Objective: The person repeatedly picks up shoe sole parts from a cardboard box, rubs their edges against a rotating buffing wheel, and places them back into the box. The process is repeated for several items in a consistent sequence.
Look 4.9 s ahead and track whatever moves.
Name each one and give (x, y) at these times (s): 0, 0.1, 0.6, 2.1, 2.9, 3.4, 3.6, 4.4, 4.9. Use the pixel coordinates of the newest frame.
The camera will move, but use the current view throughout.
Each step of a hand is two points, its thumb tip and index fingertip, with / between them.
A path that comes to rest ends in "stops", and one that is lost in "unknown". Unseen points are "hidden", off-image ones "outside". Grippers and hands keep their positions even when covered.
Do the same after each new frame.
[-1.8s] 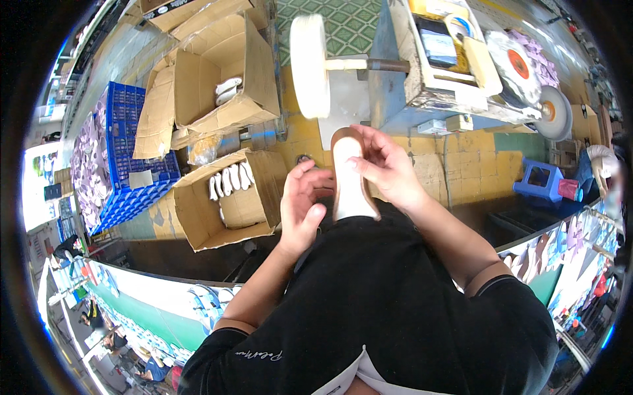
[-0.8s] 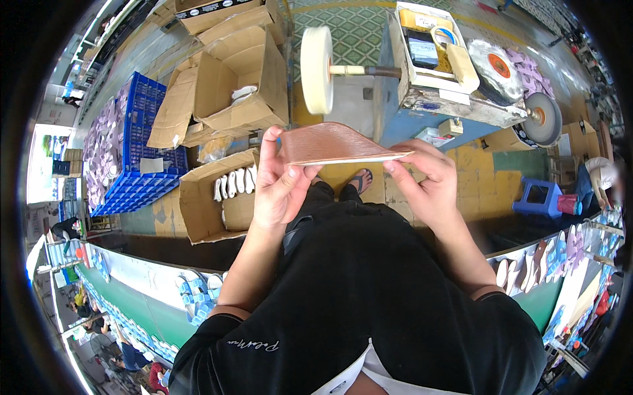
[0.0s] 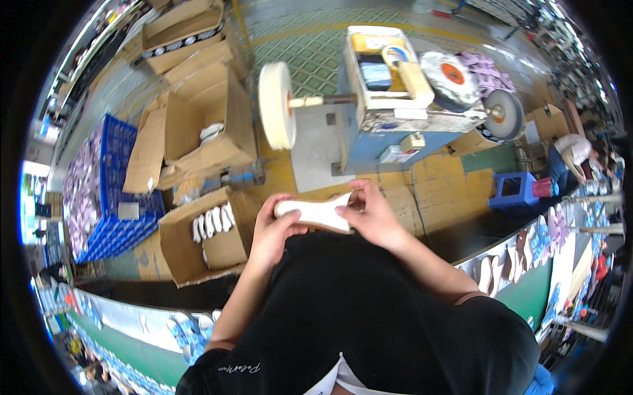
brown and white wedge sole: (315, 214) (317, 217) (374, 96) (391, 68) stops
brown and white wedge sole: hidden hidden hidden (420, 296) (339, 201) (338, 202) (340, 201) (320, 199) (322, 195)
left hand: (297, 210)/(295, 196) (298, 213)/(296, 199) (293, 190)/(298, 181) (326, 189)/(329, 188) (325, 195)/(324, 158) (311, 191)/(310, 163) (321, 192)/(274, 147) (311, 212)/(308, 185) (324, 212)/(302, 183)
right hand: (335, 210)/(347, 186) (334, 213)/(360, 170) (378, 113)/(382, 107) (410, 317)/(429, 305) (349, 239)/(335, 180) (371, 216)/(347, 186) (368, 211)/(350, 189) (355, 221)/(355, 209) (359, 214)/(364, 207)

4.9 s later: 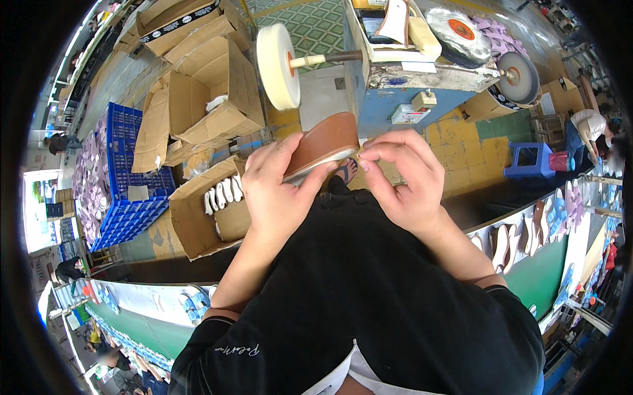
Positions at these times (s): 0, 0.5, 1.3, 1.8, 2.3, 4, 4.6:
brown and white wedge sole: (321, 145) (330, 147) (326, 149) (334, 150) (341, 151) (344, 163) (344, 162)
left hand: (326, 165)/(301, 135) (338, 167)/(312, 138) (339, 164)/(313, 134) (343, 168)/(318, 137) (349, 169)/(321, 141) (345, 183)/(342, 153) (345, 184)/(344, 161)
right hand: (363, 164)/(367, 154) (362, 159)/(366, 151) (363, 158)/(357, 147) (366, 145)/(378, 108) (356, 165)/(354, 115) (353, 178)/(347, 135) (352, 180)/(345, 136)

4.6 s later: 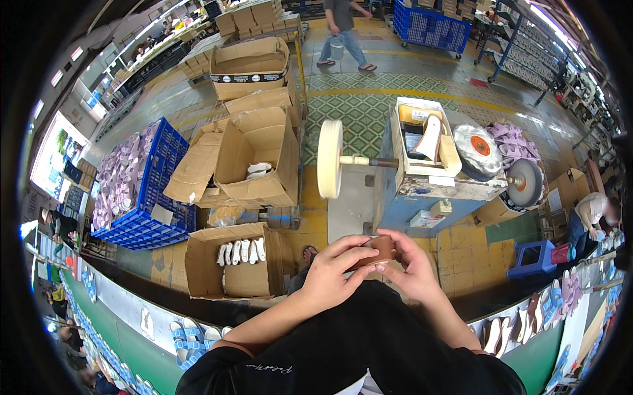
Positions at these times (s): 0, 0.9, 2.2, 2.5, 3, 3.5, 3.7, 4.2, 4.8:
brown and white wedge sole: (374, 252) (374, 252) (376, 253) (381, 250) (382, 246) (377, 247) (383, 249) (379, 250) (334, 233)
left hand: (371, 269)/(375, 251) (372, 268)/(373, 251) (372, 268)/(376, 247) (374, 270)/(378, 241) (377, 263)/(376, 233) (384, 254)/(375, 239) (380, 248)/(375, 242) (374, 240)/(368, 243) (327, 225)/(327, 218)
right hand: (376, 266)/(378, 232) (375, 267)/(379, 232) (376, 268)/(380, 232) (384, 266)/(385, 228) (393, 262)/(391, 211) (388, 265)/(389, 218) (389, 268)/(388, 219) (386, 261)/(379, 214) (335, 234)/(338, 221)

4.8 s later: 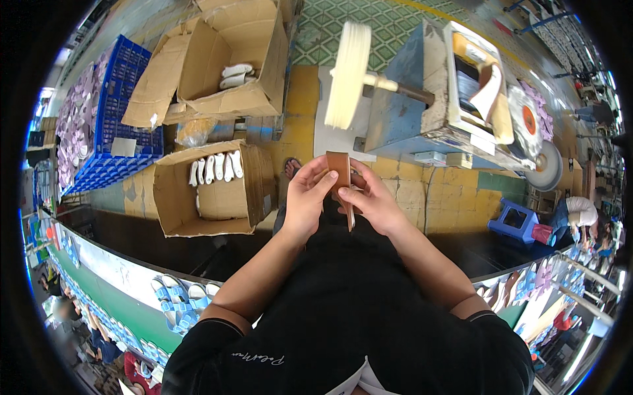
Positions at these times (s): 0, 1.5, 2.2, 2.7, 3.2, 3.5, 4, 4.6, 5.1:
brown and white wedge sole: (341, 180) (345, 160) (347, 154) (349, 156) (357, 154) (359, 161) (351, 156) (352, 154) (355, 152)
left hand: (333, 171)/(332, 157) (338, 155)/(340, 139) (339, 143)/(344, 138) (339, 144)/(344, 137) (350, 165)/(347, 138) (351, 176)/(349, 149) (344, 147)/(346, 139) (341, 144)/(348, 141) (343, 140)/(350, 139)
right hand: (343, 184)/(345, 160) (343, 173)/(350, 144) (346, 156)/(346, 143) (346, 156)/(349, 139) (349, 181)/(365, 133) (352, 191)/(374, 136) (349, 159)/(351, 142) (347, 155)/(356, 137) (350, 152)/(358, 134)

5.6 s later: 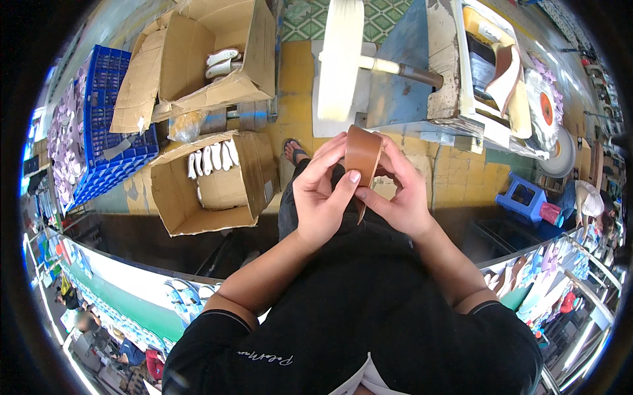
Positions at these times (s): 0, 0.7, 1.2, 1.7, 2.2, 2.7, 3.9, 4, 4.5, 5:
brown and white wedge sole: (362, 160) (392, 220) (393, 250) (383, 243) (384, 258) (339, 174) (317, 129) (317, 130) (302, 121) (322, 147)
left hand: (355, 174)/(351, 144) (375, 249)/(380, 231) (377, 274)/(382, 257) (379, 255)/(382, 220) (371, 265)/(390, 239) (334, 182)/(323, 162) (311, 131)/(301, 121) (308, 131)/(298, 120) (295, 124)/(284, 112) (314, 153)/(305, 140)
right hand: (357, 191)/(376, 131) (367, 238)/(400, 188) (367, 267)/(414, 214) (369, 272)/(388, 206) (387, 267)/(408, 213) (350, 175)/(353, 158) (331, 131)/(328, 128) (329, 131)/(325, 127) (319, 124)/(313, 120) (335, 151)/(338, 141)

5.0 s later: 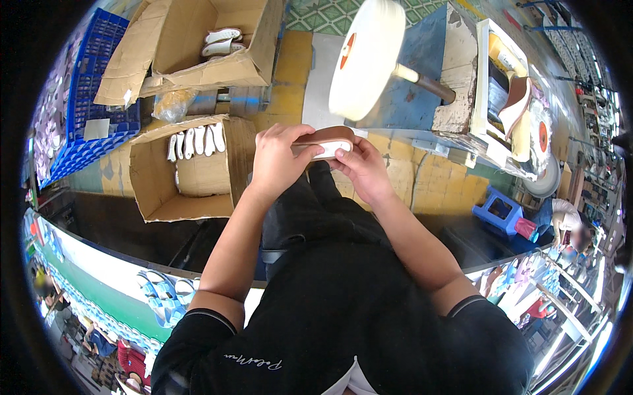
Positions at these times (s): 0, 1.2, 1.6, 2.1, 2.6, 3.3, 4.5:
brown and white wedge sole: (325, 143) (325, 130) (328, 128) (350, 134) (341, 134) (352, 130) (363, 155)
left hand: (318, 149)/(309, 133) (314, 128)/(297, 116) (320, 124)/(301, 112) (333, 128)/(308, 116) (325, 128)/(330, 123) (331, 118)/(339, 117) (345, 145)/(350, 131)
right hand: (339, 149)/(341, 139) (339, 132)/(347, 132) (342, 129)/(351, 130) (348, 145)/(365, 140) (330, 149)/(349, 136) (337, 131)/(351, 124) (347, 177)/(373, 162)

